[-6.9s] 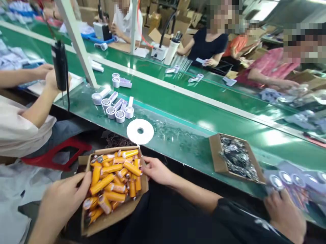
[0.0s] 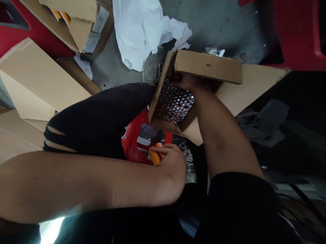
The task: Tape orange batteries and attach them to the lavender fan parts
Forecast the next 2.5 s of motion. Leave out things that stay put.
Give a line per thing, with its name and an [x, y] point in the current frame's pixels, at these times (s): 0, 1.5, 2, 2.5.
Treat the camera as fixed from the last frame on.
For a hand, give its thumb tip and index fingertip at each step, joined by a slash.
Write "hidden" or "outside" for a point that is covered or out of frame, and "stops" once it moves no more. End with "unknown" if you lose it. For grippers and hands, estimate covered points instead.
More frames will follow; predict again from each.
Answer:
handful of orange batteries: [156, 155] [159, 158] outside outside

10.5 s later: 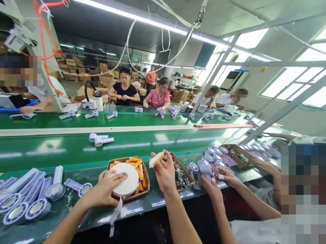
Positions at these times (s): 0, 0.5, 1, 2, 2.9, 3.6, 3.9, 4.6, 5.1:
orange battery: [158, 159] [168, 173] [153, 161] [121, 149] [124, 146] [130, 147] [132, 148] [135, 148] [138, 148]
lavender fan housing: [103, 142] [106, 143] [112, 154] [117, 150] [122, 147] [126, 149] [127, 148] [129, 149] [133, 149]
left hand: [117, 207]/[126, 181] [109, 146]/[110, 141] [111, 158]/[112, 159] [120, 145]/[119, 146] [121, 142]/[121, 144] [127, 144]/[125, 144] [128, 143]/[128, 145] [131, 144]/[131, 145] [133, 144]/[133, 145]
right hand: [159, 161]/[165, 153] [169, 175]/[174, 170] [154, 166]/[159, 159] [122, 152]/[120, 149] [121, 145]/[123, 146] [124, 151]/[125, 149] [132, 148]/[132, 148] [130, 152]/[131, 151] [138, 147]/[138, 149]

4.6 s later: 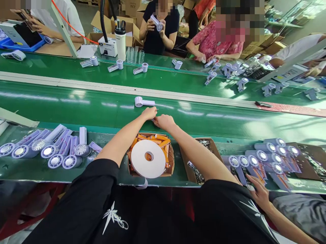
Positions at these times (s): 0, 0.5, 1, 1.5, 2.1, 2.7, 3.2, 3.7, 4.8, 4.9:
white tape roll: [148, 159] [148, 159] [148, 159] [148, 159] [148, 159] [135, 157] [131, 154] hidden [137, 155] [138, 155]
orange battery: [163, 121] [166, 122] hidden hidden [174, 114] [194, 132] stops
lavender fan housing: [154, 119] [159, 120] [163, 117] [169, 118] [174, 113] [189, 132] stops
left hand: [156, 112]/[155, 113] [159, 112]/[158, 114] [161, 111]/[160, 113] [162, 111]/[161, 113] [170, 108]/[165, 108] [129, 175]/[141, 152] [128, 166]/[129, 157] unknown
right hand: [154, 122]/[155, 121] [165, 119]/[164, 120] [159, 119]/[161, 118] [165, 121]/[163, 119] [176, 115]/[174, 115] [179, 173]/[170, 174] [134, 191]/[135, 192] [142, 175]/[141, 167] [184, 157]/[177, 148] [179, 161]/[176, 150]

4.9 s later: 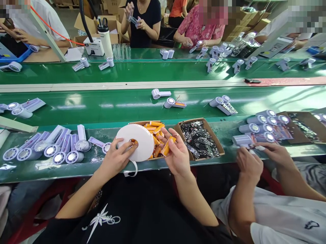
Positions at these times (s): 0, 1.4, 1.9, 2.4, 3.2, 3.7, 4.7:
white tape roll: [135, 142] [145, 147] [146, 148] [146, 148] [146, 148] [146, 148] [145, 143]
orange battery: [169, 146] [229, 147] [226, 162] [189, 126] [149, 113] [153, 108] [161, 106]
lavender fan housing: [160, 94] [160, 94] [170, 93] [141, 114] [145, 112] [148, 108] [156, 107]
left hand: [126, 153]/[137, 146] [149, 151]/[157, 135] [168, 99]/[167, 92] [135, 116]/[137, 115] [146, 107]/[146, 108] [147, 103]/[147, 103] [136, 159]/[146, 146]
right hand: [170, 138]/[167, 130] [237, 148]/[242, 141] [224, 163]/[241, 157] [185, 130]/[195, 121] [147, 114]/[146, 112] [157, 112]/[156, 114] [195, 147]/[194, 144]

